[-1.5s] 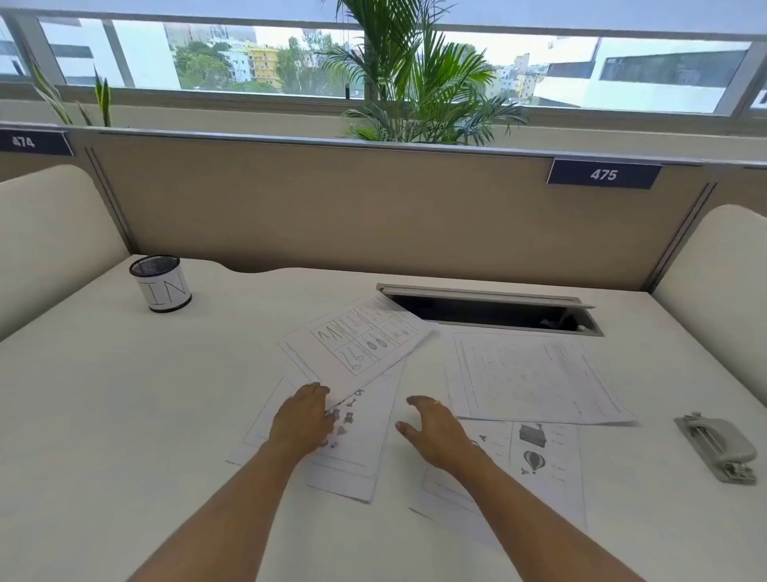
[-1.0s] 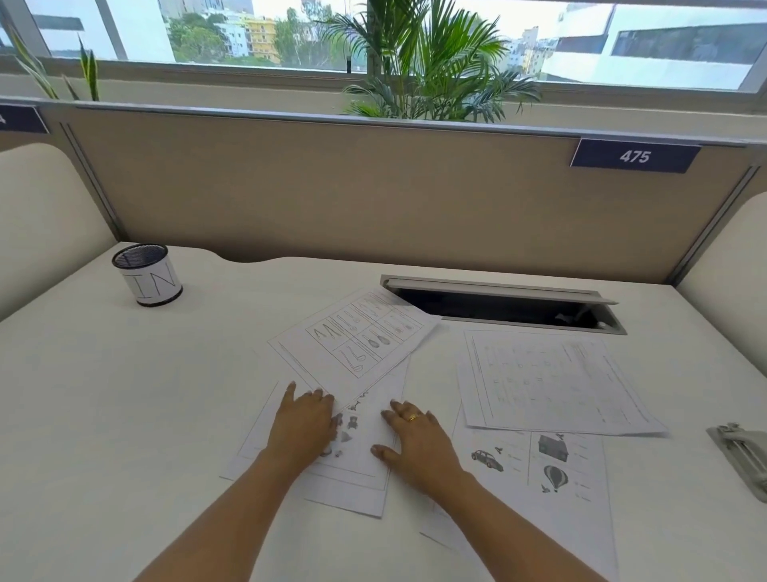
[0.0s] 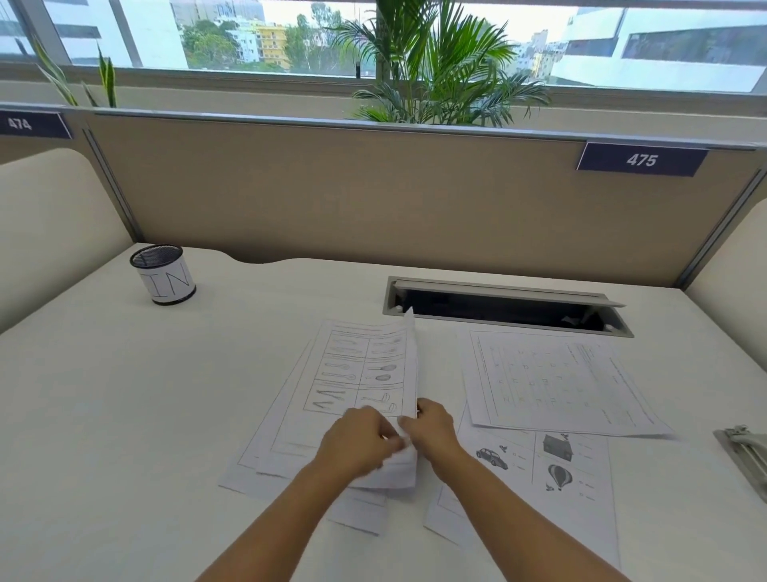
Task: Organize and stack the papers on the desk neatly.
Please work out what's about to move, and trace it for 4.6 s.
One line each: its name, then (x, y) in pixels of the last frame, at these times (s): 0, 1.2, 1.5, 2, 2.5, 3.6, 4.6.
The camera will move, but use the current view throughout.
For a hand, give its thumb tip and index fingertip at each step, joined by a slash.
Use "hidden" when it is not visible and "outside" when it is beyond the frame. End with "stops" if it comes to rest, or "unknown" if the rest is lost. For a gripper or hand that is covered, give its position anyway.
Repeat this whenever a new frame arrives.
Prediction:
stack of printed worksheets: (345, 402) (348, 417) (345, 412) (348, 404) (366, 414) (390, 422) (386, 434)
small bunch of faintly printed sheets: (551, 420) (551, 420) (551, 420) (551, 420) (552, 420) (532, 460) (535, 454)
left hand: (405, 436)/(396, 438) (302, 393)/(276, 410) (301, 404)/(295, 391) (298, 404)/(294, 383) (318, 416)/(320, 396) (339, 424)/(338, 401) (337, 433)/(336, 413)
right hand: (402, 417)/(401, 409) (391, 435)/(413, 402) (393, 434)/(412, 400) (472, 419)/(484, 386) (501, 419)/(484, 408) (606, 539)/(574, 525) (570, 487)/(627, 487)

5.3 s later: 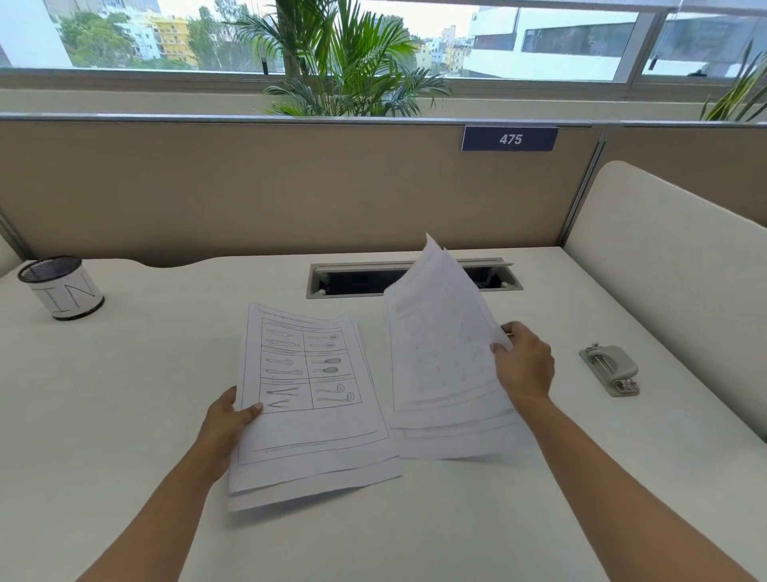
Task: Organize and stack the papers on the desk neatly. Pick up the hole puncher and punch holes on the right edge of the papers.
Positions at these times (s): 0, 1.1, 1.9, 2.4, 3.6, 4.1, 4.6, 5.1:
stack of printed worksheets: (308, 398) (355, 407) (351, 393) (362, 329) (367, 322) (368, 323) (366, 322) (367, 316)
left hand: (262, 405)/(261, 387) (298, 400)/(300, 399) (316, 370)/(311, 353) (324, 317)/(330, 292) (328, 327)/(325, 313) (333, 320)/(325, 306) stops
right hand: (501, 341)/(503, 334) (415, 390)/(411, 384) (408, 388)/(411, 385) (417, 337)/(388, 352) (408, 335)/(413, 321) (407, 331)/(412, 324) stops

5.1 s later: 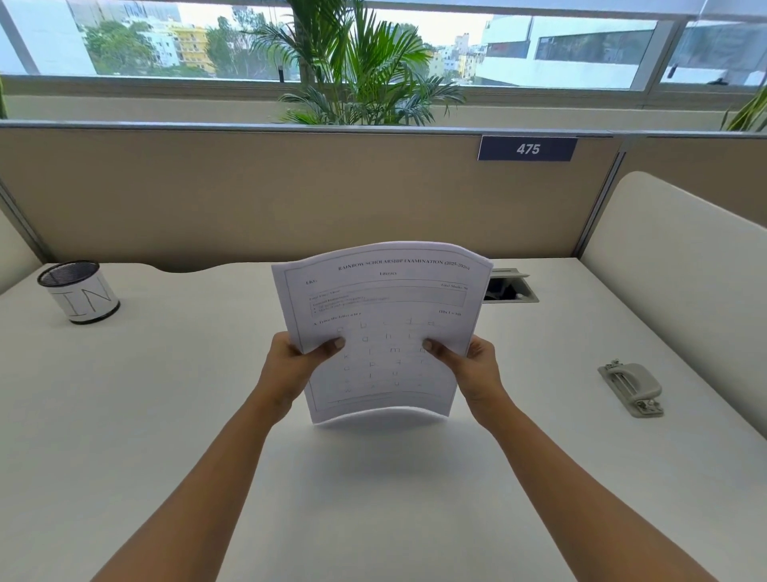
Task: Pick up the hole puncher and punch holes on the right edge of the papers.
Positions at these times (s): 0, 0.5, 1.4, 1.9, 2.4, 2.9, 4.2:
stack of printed worksheets: (382, 330) (387, 341) (357, 305) (384, 328) (377, 355) stops
left hand: (342, 336)/(340, 319) (348, 352)/(348, 338) (326, 337)/(305, 312) (306, 365)/(298, 343) (307, 372)/(303, 351) (309, 365)/(303, 343) (305, 361)/(306, 348)
right hand: (422, 343)/(427, 335) (421, 362)/(427, 351) (431, 362)/(431, 339) (456, 352)/(456, 338) (450, 360)/(454, 342) (448, 357)/(453, 339) (452, 369)/(467, 344)

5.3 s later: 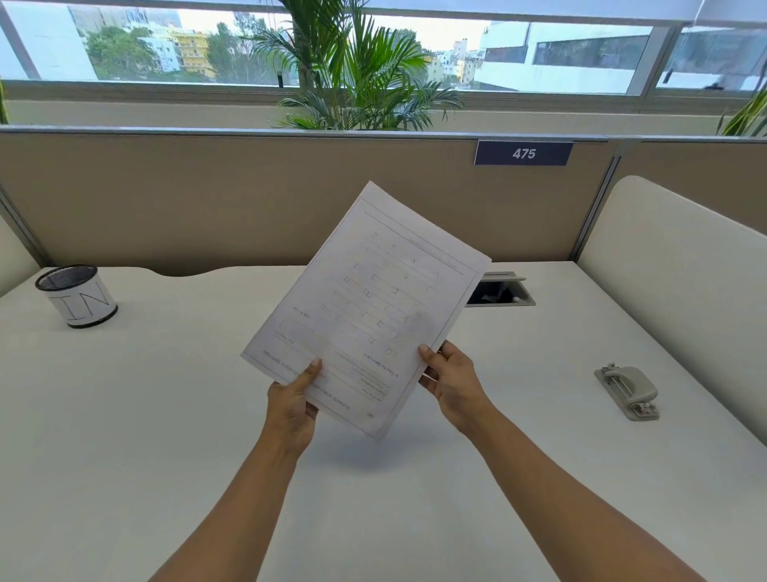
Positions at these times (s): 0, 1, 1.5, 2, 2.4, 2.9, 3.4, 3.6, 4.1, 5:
stack of printed worksheets: (368, 312) (369, 323) (372, 334) (372, 336) (375, 339) (340, 309) (347, 313) (349, 310) (379, 332) (371, 361)
left hand: (321, 360)/(312, 344) (335, 341)/(330, 325) (337, 339)/(331, 322) (339, 339)/(331, 324) (339, 340)/(332, 326) (321, 331)/(306, 313) (318, 336)/(303, 316) (317, 339)/(298, 318) (291, 370)/(292, 351) (301, 368)/(295, 348)
right hand: (419, 346)/(412, 335) (431, 338)/(427, 323) (428, 339)/(430, 322) (425, 340)/(430, 320) (423, 339)/(427, 323) (439, 365)/(440, 362) (415, 367)/(416, 351) (422, 364)/(420, 343) (458, 347)/(458, 334) (448, 353)/(448, 340)

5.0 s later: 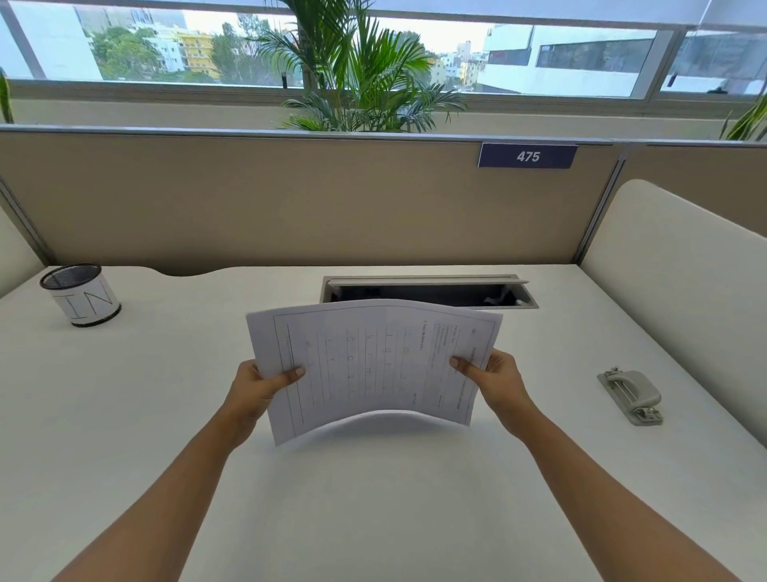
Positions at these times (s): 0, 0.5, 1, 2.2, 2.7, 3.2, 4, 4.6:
stack of printed worksheets: (374, 362) (375, 361) (374, 367) (386, 366) (372, 375) (394, 396) (449, 393) (469, 398)
left hand: (304, 369)/(298, 349) (303, 365)/(298, 346) (306, 361)/(301, 347) (325, 376)/(318, 368) (342, 379)/(336, 370) (348, 389)/(353, 375) (415, 381)/(413, 375) (438, 382)/(435, 378)
right hand: (451, 356)/(451, 343) (451, 356)/(452, 343) (451, 361)/(451, 347) (451, 390)/(455, 380) (441, 418)/(445, 403) (469, 394)/(455, 402) (546, 396)/(538, 398) (643, 387)/(658, 389)

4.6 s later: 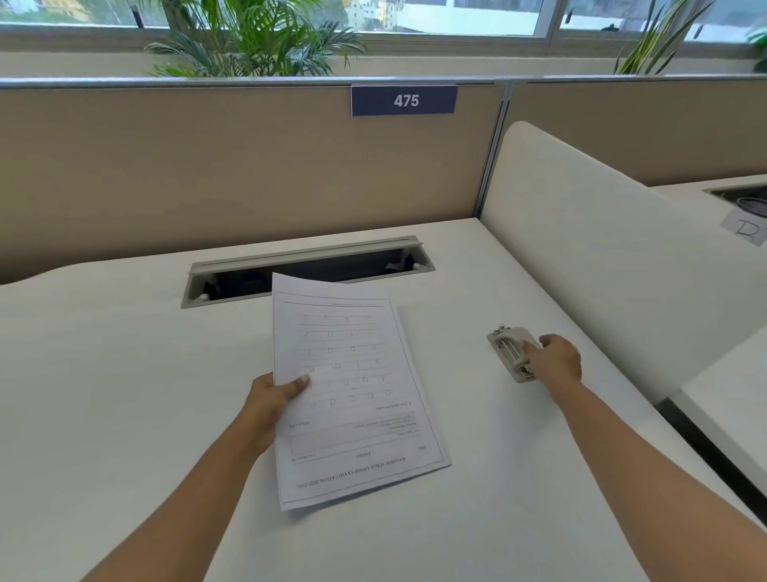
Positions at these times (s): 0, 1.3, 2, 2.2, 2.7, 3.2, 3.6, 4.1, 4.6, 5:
stack of printed worksheets: (349, 386) (255, 350) (257, 345) (264, 348) (265, 351) (272, 360) (293, 395) (305, 418) stops
gray hole puncher: (515, 353) (389, 355) (372, 355) (370, 352) (371, 340) (371, 342) (368, 361) (370, 377) stops
left hand: (311, 377)/(311, 371) (204, 354)/(209, 348) (202, 342)/(211, 336) (210, 348)/(217, 341) (213, 347)/(219, 339) (226, 357)/(231, 347) (246, 391)/(248, 384) (260, 413)/(259, 406) (262, 414)/(259, 409) (221, 382)/(234, 394)
right hand: (525, 343)/(541, 342) (406, 366)/(405, 352) (390, 368)/(391, 353) (384, 362)/(388, 357) (384, 344)/(388, 349) (379, 345)/(380, 350) (373, 355)/(381, 363) (372, 367)/(378, 376) (372, 359)/(383, 374) (374, 357)/(379, 368)

